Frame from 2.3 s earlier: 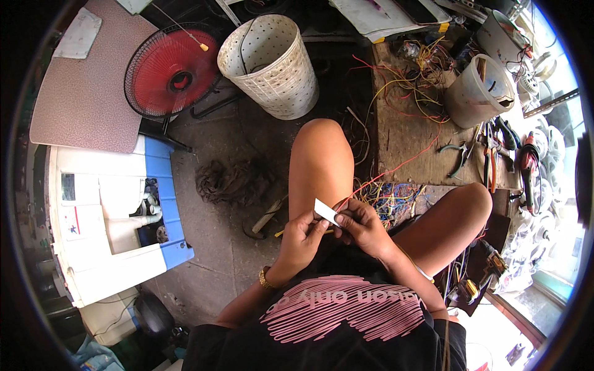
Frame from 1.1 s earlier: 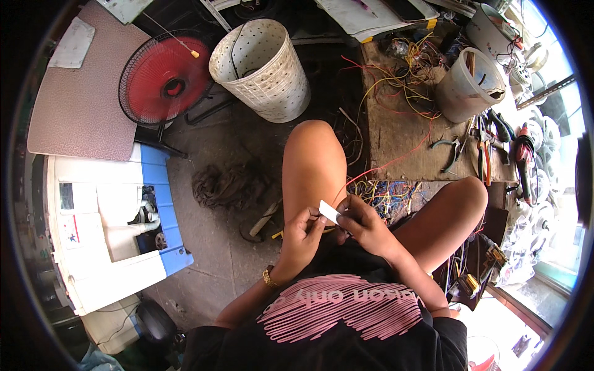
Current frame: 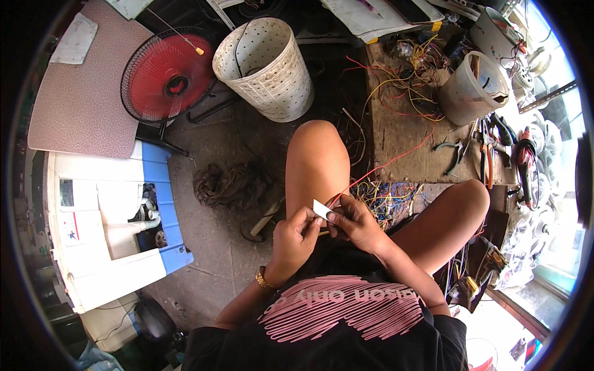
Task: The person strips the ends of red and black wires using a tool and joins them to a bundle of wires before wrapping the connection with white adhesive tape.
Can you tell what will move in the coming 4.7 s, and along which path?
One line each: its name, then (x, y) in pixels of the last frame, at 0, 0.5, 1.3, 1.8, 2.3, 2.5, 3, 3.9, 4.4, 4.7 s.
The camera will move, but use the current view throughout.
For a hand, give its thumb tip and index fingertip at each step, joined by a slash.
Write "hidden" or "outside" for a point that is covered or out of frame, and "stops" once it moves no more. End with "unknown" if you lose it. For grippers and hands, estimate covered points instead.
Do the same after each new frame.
knife with red handle: (333, 218) (332, 222) (332, 221) (334, 223) (346, 225) (345, 225) (344, 219) (342, 214) (337, 221) (335, 220)
red insulated wire: (368, 175) (367, 179) (373, 173) (381, 171) (388, 173) (384, 173) (375, 176) (372, 173) stops
left hand: (319, 219)/(316, 219) (319, 220)/(318, 218) (316, 218)/(317, 214) (322, 208)/(318, 219) (321, 200)/(314, 208) (322, 203)/(317, 208) (331, 204)/(325, 207) (314, 208)/(313, 206) (318, 210)/(316, 211) (319, 214)/(317, 214)
right hand: (328, 214)/(326, 211) (327, 221)/(324, 217) (328, 217)/(325, 210) (336, 228)/(339, 202) (343, 230)/(343, 222) (339, 231)/(341, 222) (342, 223)/(343, 217) (339, 208)/(337, 212) (331, 210)/(327, 206) (329, 211)/(326, 206)

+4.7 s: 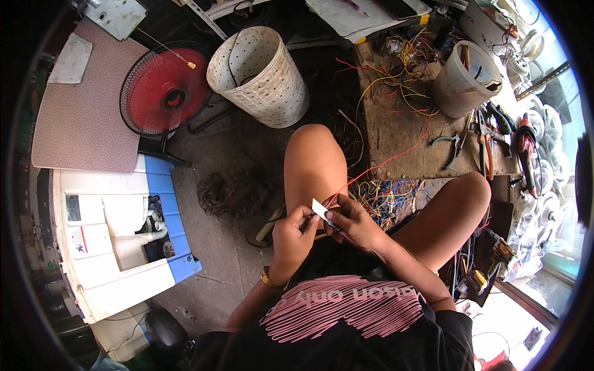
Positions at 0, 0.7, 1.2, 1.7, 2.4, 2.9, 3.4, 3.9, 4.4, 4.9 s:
knife with red handle: (332, 222) (331, 222) (334, 224) (338, 220) (438, 126) (447, 144) stops
red insulated wire: (366, 173) (368, 175) (368, 178) (369, 173) (340, 148) (326, 132) (339, 96) (365, 135) (359, 130) (359, 142)
bare copper wire strands: hidden hidden hidden hidden (299, 170) (315, 152) (332, 132) (307, 150) (298, 145) (310, 145)
left hand: (317, 216)/(316, 216) (317, 224)/(313, 225) (319, 226)/(317, 228) (319, 227)/(322, 227) (291, 173)/(288, 174) (297, 143)/(293, 146) (326, 137)/(332, 136) (292, 162)/(305, 166) (280, 138)/(296, 135) (298, 124)/(308, 126)
right hand: (327, 213)/(324, 208) (330, 214)/(327, 217) (333, 216)/(329, 217) (337, 211)/(333, 210) (430, 129)/(435, 112) (305, 136)/(306, 144) (339, 63)/(338, 67) (386, 70)/(383, 74) (331, 136)/(332, 132) (334, 148)/(335, 140)

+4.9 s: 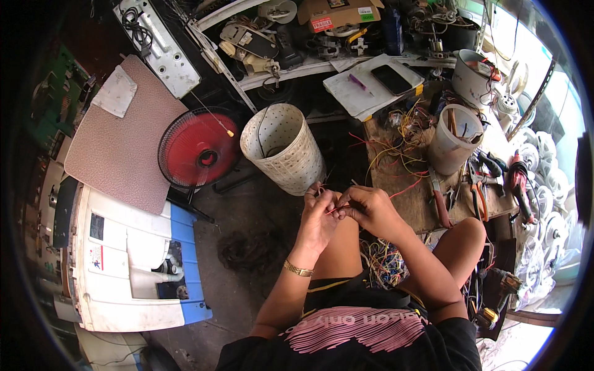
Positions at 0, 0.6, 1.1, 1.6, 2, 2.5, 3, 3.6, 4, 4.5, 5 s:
red insulated wire: (364, 203) (365, 198) (361, 193) (363, 192) (368, 198) (366, 194) (378, 181) (404, 186) (392, 189) (373, 185) (382, 197)
bare copper wire strands: (328, 206) (324, 204) (326, 204) hidden hidden hidden (369, 216) (348, 227) (325, 214) (326, 218) (339, 222)
left hand: (319, 190)/(327, 191) (330, 199)/(332, 189) (328, 200)/(334, 199) (339, 195)/(340, 195) (346, 203)/(342, 204) (348, 205)/(345, 208) (367, 224)/(361, 233) (329, 242)/(327, 256) (303, 197)/(314, 200) (339, 216)/(334, 214) (350, 217)/(345, 217)
right hand: (346, 208)/(347, 202) (343, 203)/(349, 195) (349, 189)/(351, 192) (348, 192)/(352, 190) (345, 191)/(348, 193) (353, 192)/(352, 191) (381, 161)/(381, 165) (434, 129)/(433, 133) (427, 156)/(418, 163) (411, 156)/(400, 158) (371, 210)/(359, 199)

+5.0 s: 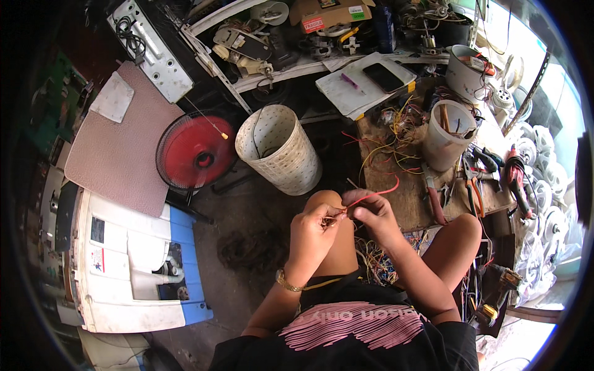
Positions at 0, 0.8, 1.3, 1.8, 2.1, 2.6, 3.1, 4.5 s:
red insulated wire: (371, 195) (375, 190) (405, 200) hidden hidden hidden hidden hidden
bare copper wire strands: (329, 220) (347, 226) (313, 241) (233, 236) (281, 221) (299, 220) hidden hidden
left hand: (340, 215)/(335, 215) (351, 220)/(346, 219) (291, 249)/(293, 247) (225, 235)/(228, 237) (262, 203)/(267, 210) (277, 199)/(279, 204) (301, 208)/(317, 185) (320, 201)/(333, 178)
right hand: (360, 207)/(349, 197) (385, 175)/(384, 178) (456, 150)/(456, 152) (505, 180)/(500, 181) (368, 272)/(367, 265) (326, 231)/(318, 220) (309, 230)/(313, 186) (310, 212)/(311, 169)

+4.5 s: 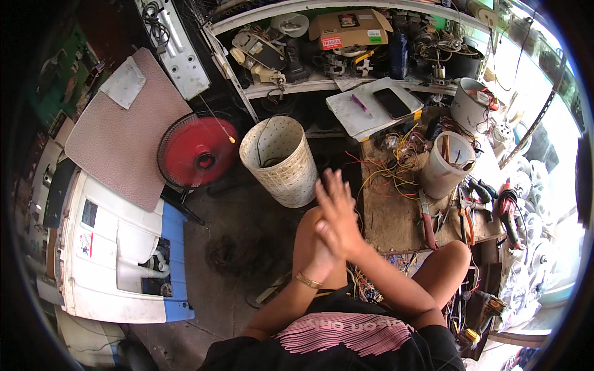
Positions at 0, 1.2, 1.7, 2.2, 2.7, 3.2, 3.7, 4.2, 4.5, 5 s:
yellow insulated wire: (378, 172) (378, 172) (383, 173) (338, 151) (378, 122) (431, 111) (427, 131) stops
red insulated wire: (363, 160) (363, 160) (363, 160) (363, 160) (363, 160) (400, 155) (365, 193) (339, 253) (326, 263) (338, 245)
left hand: (324, 216)/(338, 196) (349, 182)/(372, 170) (365, 181)/(362, 181) (340, 94)/(352, 98) (368, 48)/(382, 51) (442, 83)/(422, 83) (307, 174)/(308, 175) (293, 275)/(294, 272) (291, 266)/(292, 256) (330, 260)/(333, 260)
right hand: (315, 225)/(321, 184) (392, 180)/(384, 179) (440, 160)/(440, 148) (398, 197)/(408, 177) (398, 203)/(405, 194) (426, 162)/(426, 160) (423, 204)/(415, 213) (388, 228)/(389, 227) (370, 258)/(371, 254) (404, 201)/(409, 194)

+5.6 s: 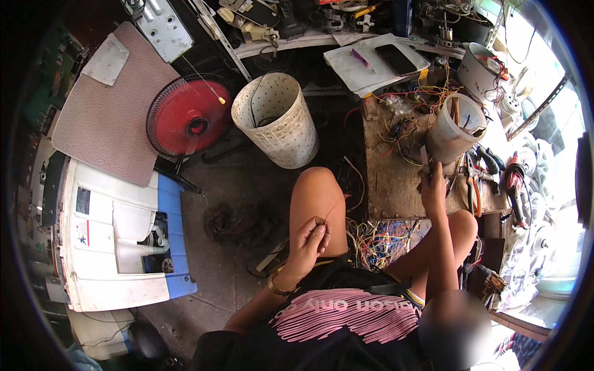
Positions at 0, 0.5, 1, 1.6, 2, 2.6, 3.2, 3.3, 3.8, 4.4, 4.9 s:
knife with red handle: (426, 172) (393, 200) (387, 188) (362, 213) (355, 222) (359, 224) (359, 226) (359, 226) (356, 229) (356, 234) (352, 236)
red insulated wire: (332, 208) (347, 213) (345, 216) (344, 208) (352, 217) (354, 220) (354, 223) (354, 224) (354, 225) (354, 228) (353, 231)
left hand: (326, 225)/(333, 231) (332, 229)/(337, 237) (336, 233)/(337, 232) (334, 220)/(339, 225) (339, 228)/(341, 232) (338, 238)/(337, 237) (341, 236)/(342, 237) (340, 236)/(342, 237) (339, 242)/(339, 242) (341, 243)/(343, 246) (339, 245)/(344, 248)
right hand: (427, 175)/(431, 168) (372, 196)/(364, 196) (367, 191)/(367, 190) (356, 218)/(355, 218) (346, 232)/(345, 224) (346, 236)/(345, 230) (348, 239)/(344, 229) (348, 238)/(344, 230) (347, 239)/(344, 233) stops

